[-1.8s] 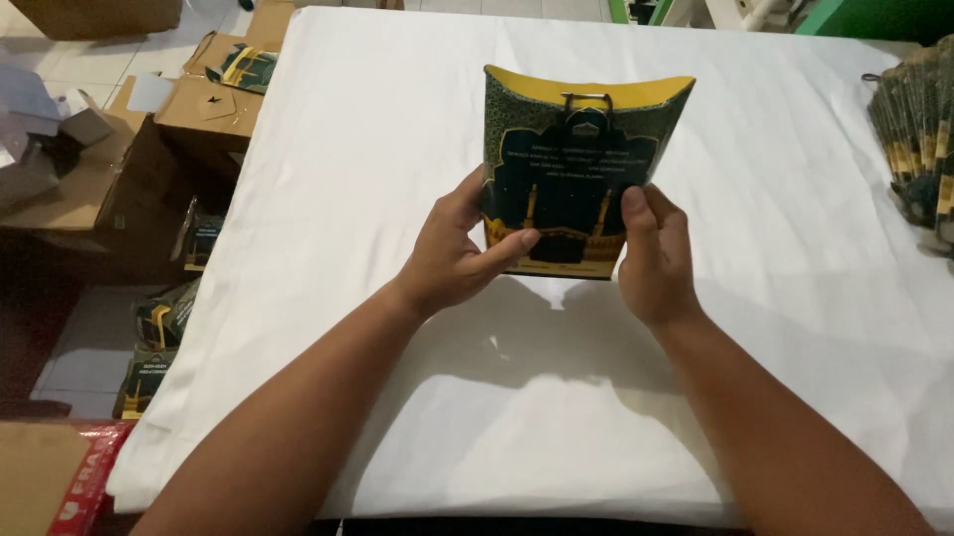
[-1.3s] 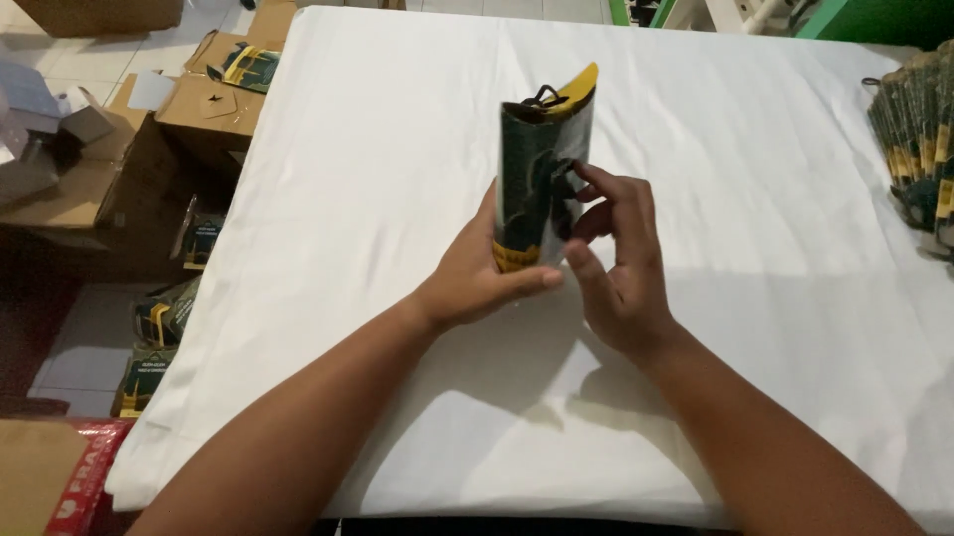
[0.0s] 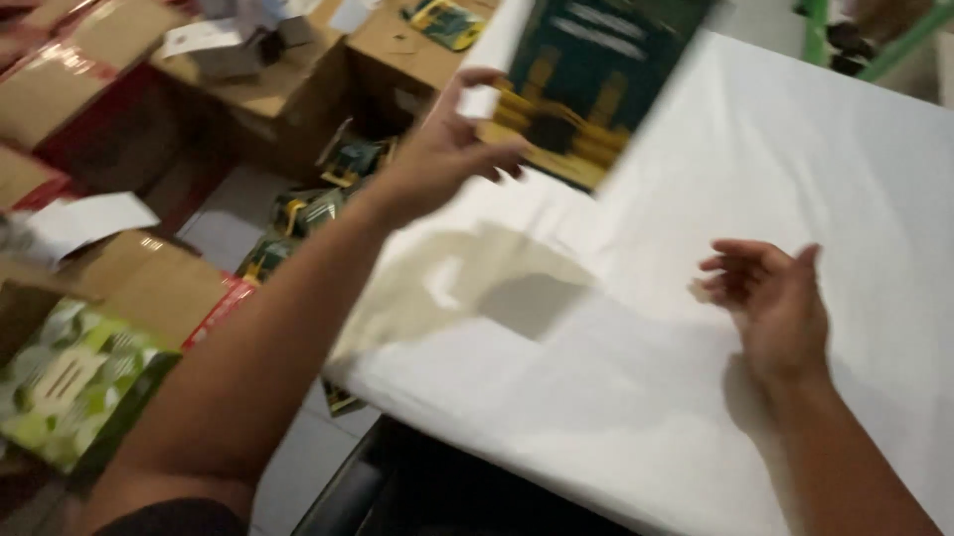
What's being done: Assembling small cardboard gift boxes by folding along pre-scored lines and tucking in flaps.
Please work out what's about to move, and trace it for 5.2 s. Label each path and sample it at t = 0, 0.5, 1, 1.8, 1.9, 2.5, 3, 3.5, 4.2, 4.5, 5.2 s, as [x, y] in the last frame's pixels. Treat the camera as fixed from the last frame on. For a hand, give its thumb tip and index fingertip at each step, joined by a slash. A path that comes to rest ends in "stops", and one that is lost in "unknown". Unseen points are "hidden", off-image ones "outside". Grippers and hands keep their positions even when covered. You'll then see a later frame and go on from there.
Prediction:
green and gold cardboard gift box: [596, 82] [280, 141] hidden hidden hidden hidden hidden hidden hidden hidden hidden
green and gold cardboard gift box: hidden hidden hidden outside outside outside outside [689, 209] [761, 160] [752, 194] [732, 201]
left hand: [522, 150]/[503, 86] [253, 159]/[248, 165] [321, 125]/[331, 131] [668, 236]/[671, 191] [671, 234]/[672, 191] [666, 230]/[667, 190] [673, 190]/[679, 175] [668, 161]/[665, 194] [647, 290]/[745, 179] [703, 208]/[712, 199] [709, 316]/[726, 134]
right hand: [817, 249]/[720, 249] [730, 352]/[703, 287] [722, 321]/[715, 272] outside outside outside outside [772, 248]/[763, 220] [698, 274]/[730, 225] [787, 252]/[902, 202] [704, 267]/[767, 186]

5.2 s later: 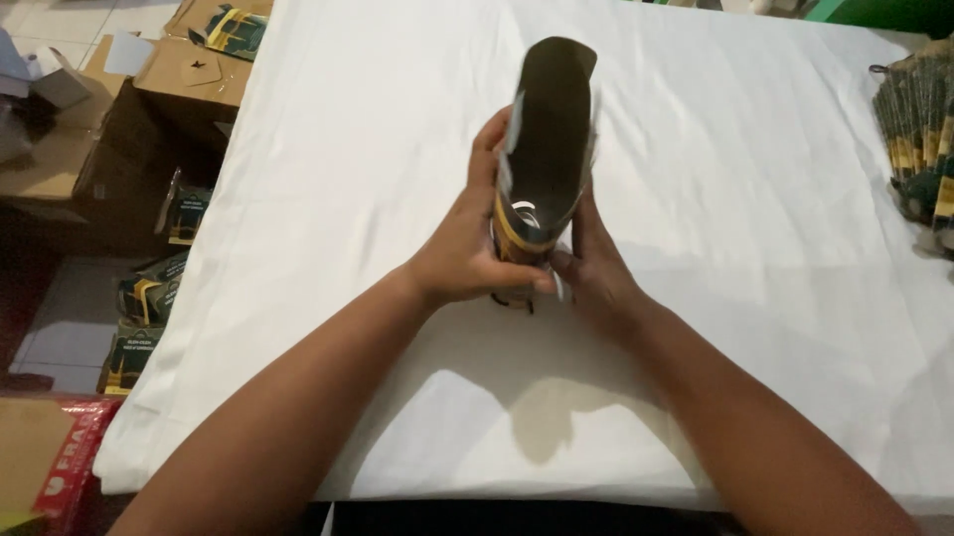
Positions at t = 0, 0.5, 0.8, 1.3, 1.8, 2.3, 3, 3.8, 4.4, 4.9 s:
green and gold cardboard gift box: [543, 171] [547, 160] [573, 173] [586, 205] stops
left hand: [557, 291]/[513, 107] [562, 258]/[518, 117] [581, 270]/[549, 147] [538, 247]/[554, 203] [536, 235]/[553, 205] [537, 234]/[551, 218] [533, 195]/[548, 161] [540, 273]/[560, 234] [539, 270]/[562, 268] [564, 281]/[570, 277]
right hand: [542, 243]/[573, 144] [571, 230]/[621, 146] [606, 224]/[623, 176] [608, 229]/[616, 185] [615, 245]/[619, 209] [633, 235]/[638, 229] [620, 274]/[695, 208] [600, 278]/[597, 245] [588, 261]/[589, 266] [589, 307]/[622, 266]

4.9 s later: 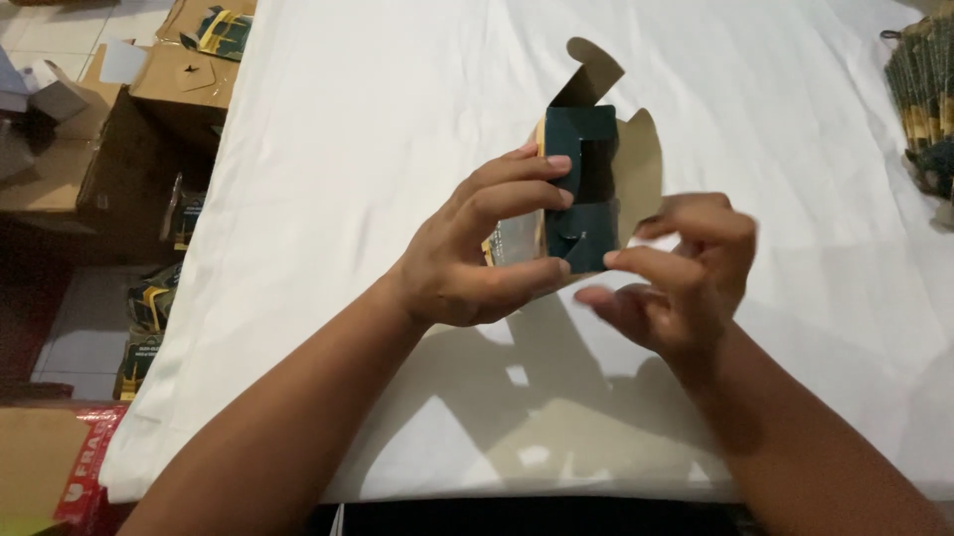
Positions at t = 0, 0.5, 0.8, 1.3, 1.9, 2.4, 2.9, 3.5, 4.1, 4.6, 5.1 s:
green and gold cardboard gift box: [574, 197] [558, 164] [591, 183] [578, 194] [575, 188] [572, 190] [591, 175] [593, 178] [593, 181] [592, 178] [573, 175]
left hand: [556, 273]/[563, 268] [505, 178]/[476, 108] [570, 269]/[597, 232] [572, 282]/[592, 228] [560, 263]/[549, 254] [569, 282]/[537, 224] [529, 196]/[532, 183] [561, 219]/[553, 191] [558, 218]/[552, 196] [566, 235]/[562, 187] [529, 193]/[549, 132]
right hand: [584, 298]/[617, 255] [636, 194]/[651, 169] [607, 224]/[619, 193] [602, 273]/[612, 249] [597, 258]/[580, 253] [602, 312]/[583, 255] [591, 217]/[613, 176] [606, 195]/[603, 195] [603, 204]/[604, 212] [594, 206]/[596, 207] [613, 186]/[612, 152]

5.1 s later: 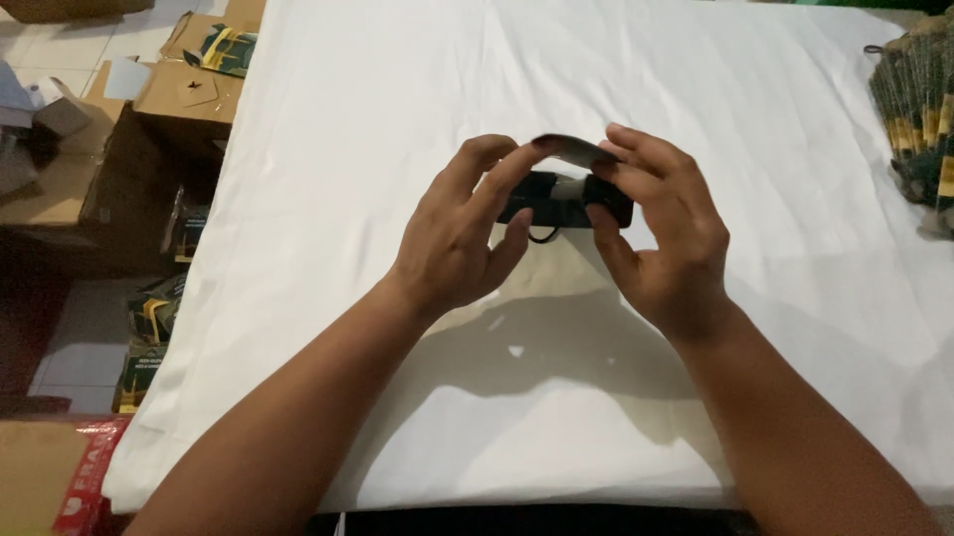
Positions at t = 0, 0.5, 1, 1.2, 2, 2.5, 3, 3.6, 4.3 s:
green and gold cardboard gift box: [565, 188] [558, 197] [553, 201] [547, 200] [562, 182] [565, 190] [556, 189] [579, 213] [564, 197]
left hand: [523, 205]/[541, 147] [572, 238]/[578, 206] [566, 230]/[566, 218] [557, 219]/[557, 212] [524, 209]/[506, 148] [516, 194]/[515, 151] [567, 255]/[539, 202] [563, 280]/[562, 266] [548, 259]/[545, 220]
right hand: [603, 198]/[602, 166] [586, 214]/[595, 216] [583, 225]/[580, 215] [571, 230]/[577, 207] [593, 212]/[664, 152] [587, 225]/[597, 189] [573, 288]/[591, 214] [647, 201]/[649, 195] [592, 249]/[589, 161]

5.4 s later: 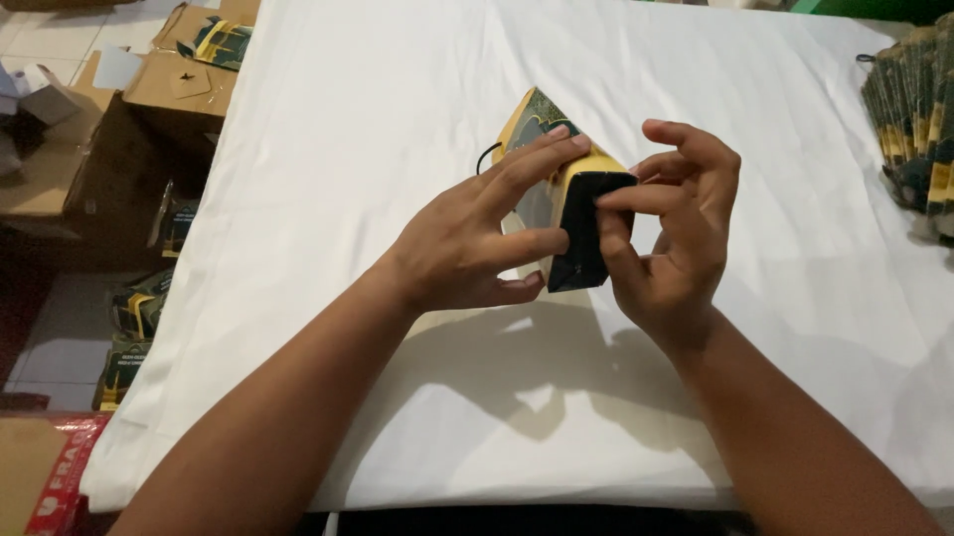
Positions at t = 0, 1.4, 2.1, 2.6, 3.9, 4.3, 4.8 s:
green and gold cardboard gift box: [566, 194] [566, 173] [595, 100] [540, 173] [548, 199] [542, 191] [545, 205]
left hand: [554, 255]/[561, 241] [527, 211]/[530, 183] [542, 199]/[506, 128] [553, 245]/[507, 109] [527, 255]/[532, 158] [536, 258]/[509, 124] [516, 206]/[530, 176]
right hand: [618, 206]/[607, 203] [608, 223]/[622, 199] [569, 188]/[558, 190] [555, 256]/[564, 184] [586, 101]/[598, 95] [595, 205]/[596, 157] [597, 207]/[599, 164]

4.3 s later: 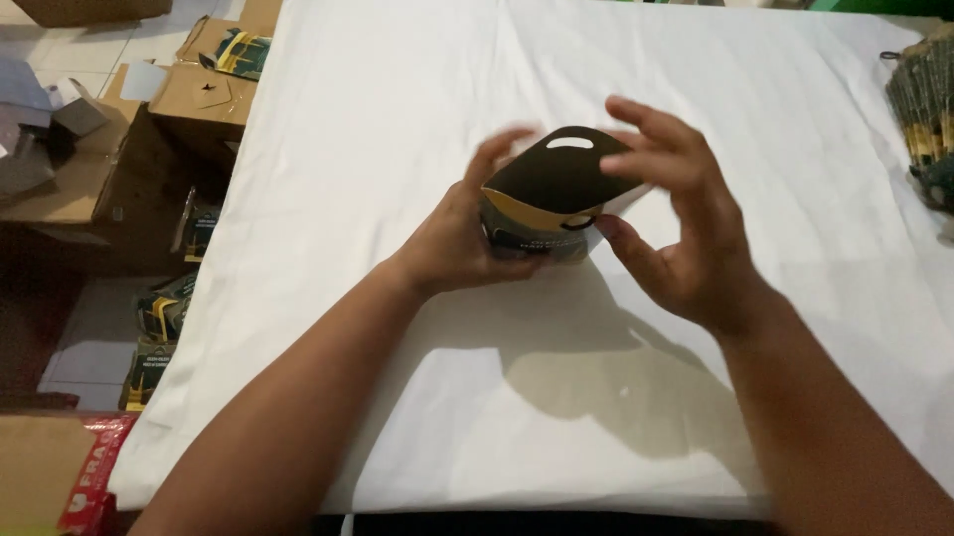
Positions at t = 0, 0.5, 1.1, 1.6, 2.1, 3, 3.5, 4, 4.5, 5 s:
green and gold cardboard gift box: [555, 197] [558, 210] [564, 203] [575, 194] [553, 181] [579, 157] [588, 197] [581, 239] [575, 233] [558, 214]
left hand: [549, 263]/[521, 130] [529, 211]/[543, 182] [538, 208]/[522, 194] [530, 192]/[490, 149] [553, 243]/[532, 130] [526, 192]/[550, 161] [548, 209]/[561, 193] [551, 212]/[556, 218] [585, 268]/[564, 217] [555, 274]/[557, 185]
right hand: [608, 210]/[610, 163] [610, 212]/[612, 169] [613, 212]/[620, 180] [612, 230]/[677, 148] [572, 268]/[594, 185] [650, 210]/[630, 160] [649, 199]/[628, 185] [601, 210]/[601, 229] [591, 222]/[589, 213] [611, 206]/[615, 210]

